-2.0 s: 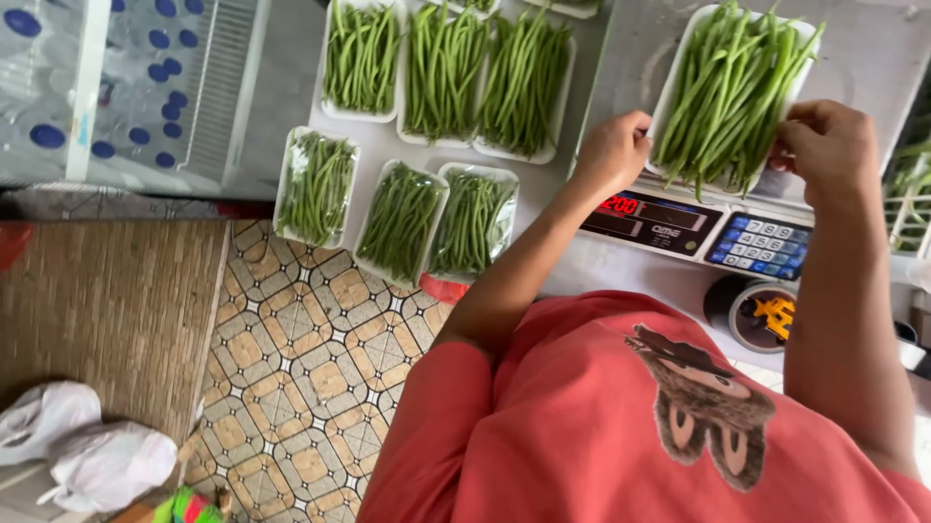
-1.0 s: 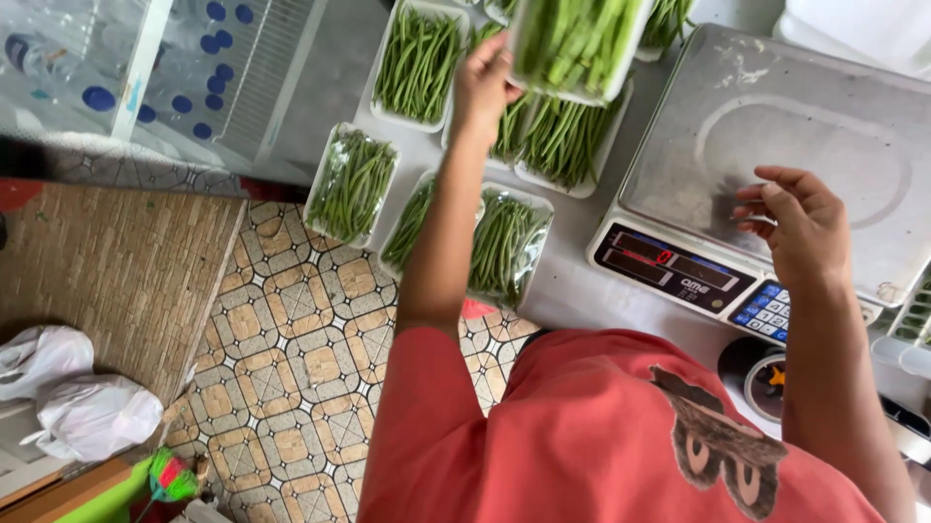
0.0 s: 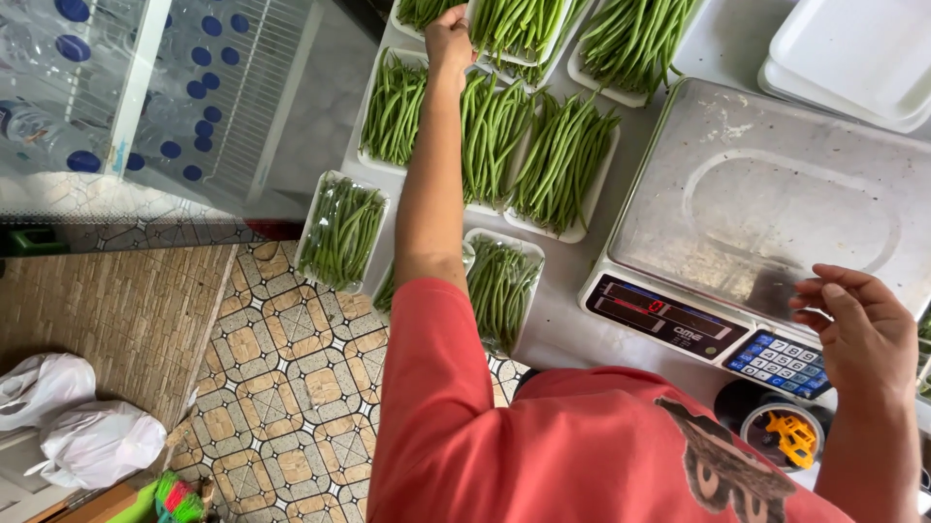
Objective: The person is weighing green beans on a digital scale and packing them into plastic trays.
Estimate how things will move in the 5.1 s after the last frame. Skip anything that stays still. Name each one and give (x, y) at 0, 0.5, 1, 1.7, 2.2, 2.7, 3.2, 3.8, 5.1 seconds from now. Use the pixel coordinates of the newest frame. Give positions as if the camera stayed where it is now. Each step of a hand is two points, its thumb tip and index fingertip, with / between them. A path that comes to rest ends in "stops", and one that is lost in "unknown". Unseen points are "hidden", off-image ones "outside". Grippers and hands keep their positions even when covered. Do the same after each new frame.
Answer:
white foam tray: (861, 51) (861, 51) (861, 51) (860, 51) (876, 41) (819, 181) (771, 227) (753, 219) (753, 219)
left hand: (462, 25)/(467, 6) (465, 30)/(471, 10) (459, 20)/(466, 11) (755, 9)/outside (791, 10)/outside (819, 83)/(821, 68) (769, 148)/(785, 123) outside outside
right hand: (830, 287)/(814, 275) (824, 284)/(808, 275) (821, 283)/(807, 273) outside outside (868, 290)/(863, 288) (878, 361)/(868, 357) outside outside

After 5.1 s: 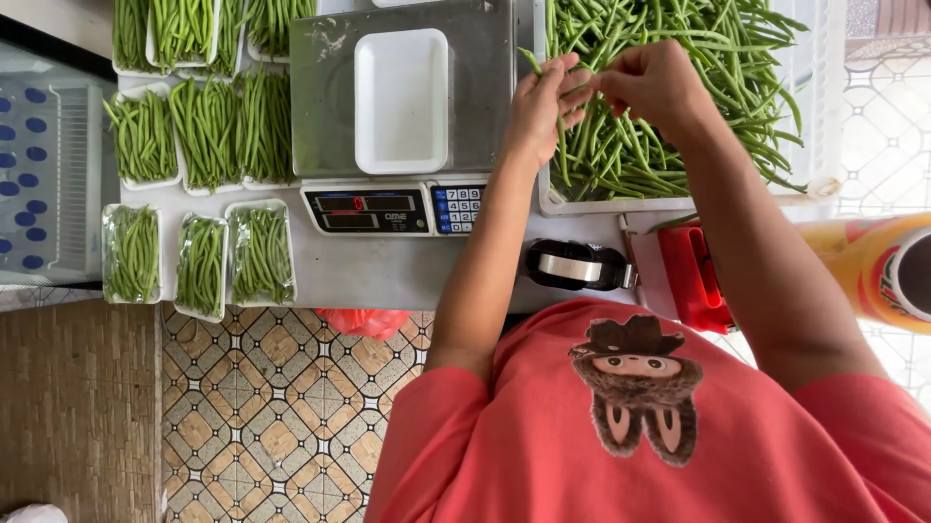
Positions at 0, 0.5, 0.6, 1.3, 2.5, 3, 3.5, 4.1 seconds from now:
bunch of green beans: (550, 94) (542, 89) (545, 91) (544, 85) (567, 91) (564, 90) (570, 80) (602, 83)
left hand: (561, 62)/(578, 57) (557, 43)/(557, 88) (559, 49)/(570, 86) (546, 44)/(568, 48) (585, 71)/(602, 69) (577, 68)/(591, 66) (590, 67)/(597, 72) (637, 91)/(625, 84)
right hand: (598, 81)/(603, 98) (605, 95)/(615, 102) (608, 85)/(617, 95) (634, 107)/(633, 112) (635, 73)/(631, 89) (619, 100)/(618, 112) (658, 104)/(660, 124) (627, 113)/(628, 130)

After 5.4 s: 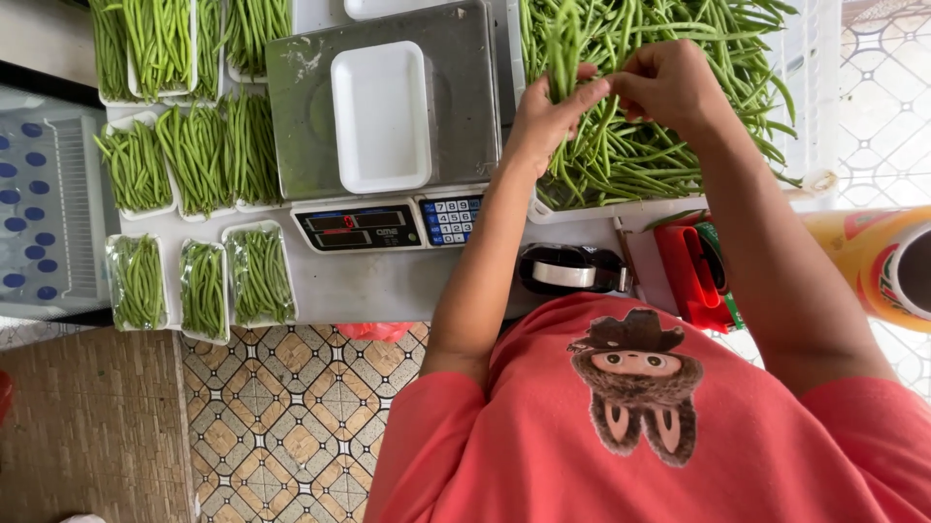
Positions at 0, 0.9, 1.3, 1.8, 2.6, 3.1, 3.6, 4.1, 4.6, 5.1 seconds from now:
bunch of green beans: (563, 70) (548, 77) (539, 65) (526, 77) (455, 65) (538, 71) (522, 82) (514, 82) (552, 78) (540, 87)
left hand: (604, 87)/(596, 78) (582, 75)/(578, 86) (564, 63)/(570, 82) (539, 50)/(557, 81) (445, 34)/(468, 55) (561, 70)/(574, 71) (544, 63)/(540, 91) (533, 64)/(524, 97) (575, 65)/(580, 62) (563, 73)/(562, 70)
right hand: (607, 79)/(615, 96) (617, 87)/(618, 96) (588, 103)/(578, 94) (601, 101)/(595, 108) (645, 133)/(635, 129) (629, 57)/(620, 69) (712, 61)/(662, 45) (591, 60)/(608, 79) (592, 100)/(591, 108) (643, 50)/(648, 61)

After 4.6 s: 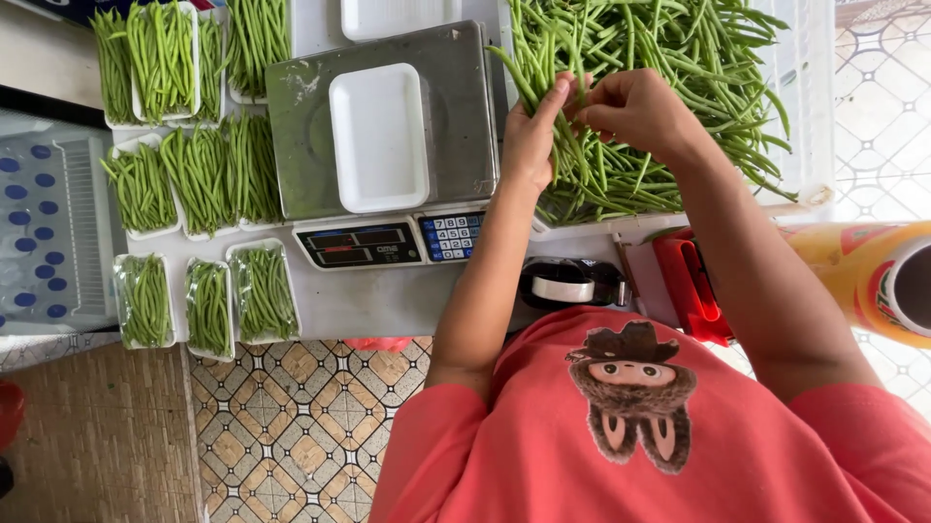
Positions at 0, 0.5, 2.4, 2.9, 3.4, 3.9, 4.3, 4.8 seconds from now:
bunch of green beans: (544, 96) (533, 104) (539, 100) (534, 97) (539, 106) (539, 103) (555, 86) (514, 125)
left hand: (566, 82)/(572, 79) (555, 90)/(554, 87) (567, 90)/(561, 96) (559, 91)/(562, 91) (564, 103)/(566, 82) (569, 103)/(567, 82) (584, 85)/(585, 78) (533, 115)/(545, 110)
right hand: (584, 116)/(583, 125) (636, 63)/(641, 74) unknown

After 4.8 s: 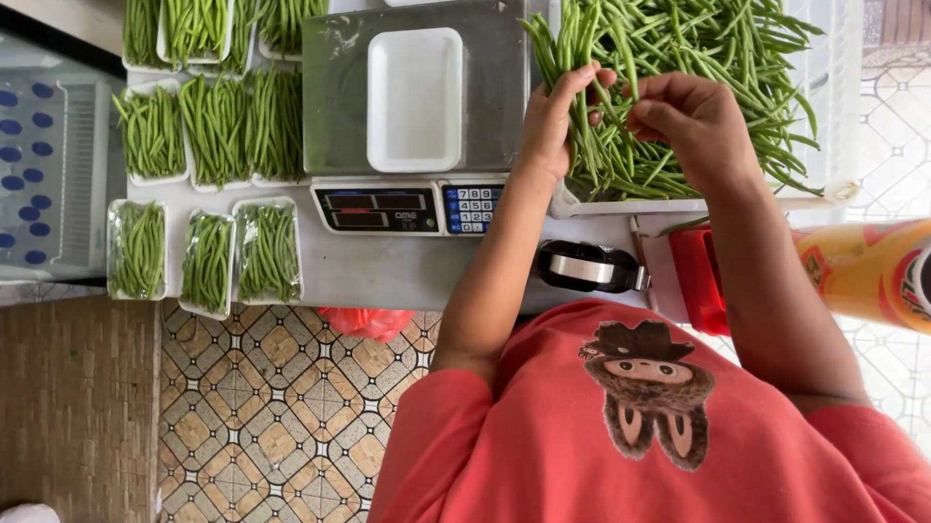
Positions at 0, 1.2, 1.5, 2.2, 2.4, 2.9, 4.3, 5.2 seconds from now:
bunch of green beans: (572, 80) (410, 111) (397, 117) (414, 91) (422, 90) (425, 94) (410, 102) (411, 100)
left hand: (594, 69)/(604, 68) (413, 107)/(418, 87) (389, 114)/(395, 88) (415, 87)/(412, 89) (425, 95)/(418, 92) (426, 102)/(412, 88) (406, 114)/(389, 121) (495, 108)/(501, 119)
right hand: (638, 105)/(631, 96) (476, 122)/(440, 144) (453, 137)/(394, 127) (448, 135)/(452, 116) (451, 138)/(450, 117) (450, 139)/(447, 119) (425, 111)/(421, 105) (670, 99)/(653, 103)

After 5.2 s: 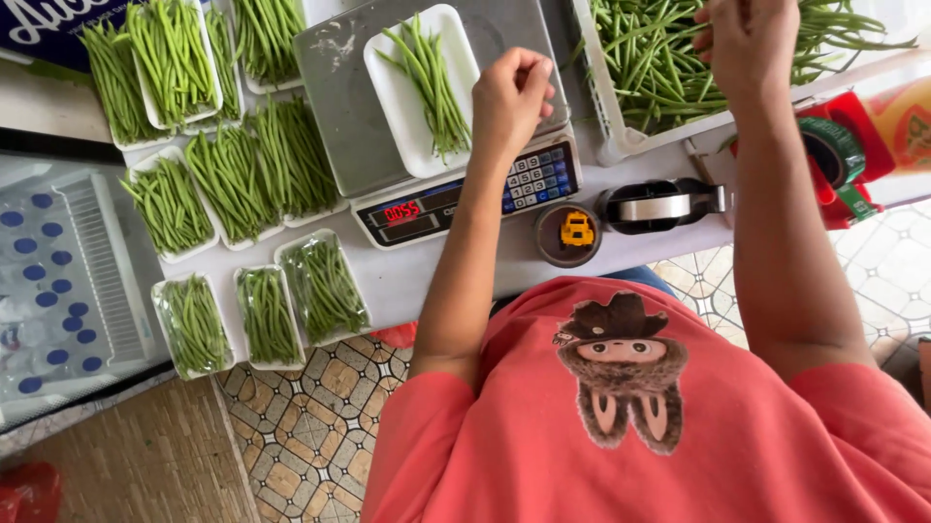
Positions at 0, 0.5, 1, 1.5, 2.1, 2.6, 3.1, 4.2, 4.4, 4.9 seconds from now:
few green beans: hidden hidden hidden (740, 30) outside outside outside outside outside outside
left hand: (546, 65)/(553, 75) (591, 7)/(599, 5) (710, 18)/(705, 9) (739, 26)/(751, 21) outside outside outside/(746, 1) outside (715, 12)/outside outside
right hand: outside/(709, 6) (780, 25)/(765, 27) (818, 9)/(799, 15) (839, 2)/outside (733, 11)/(759, 2) outside outside outside outside/(745, 3) outside

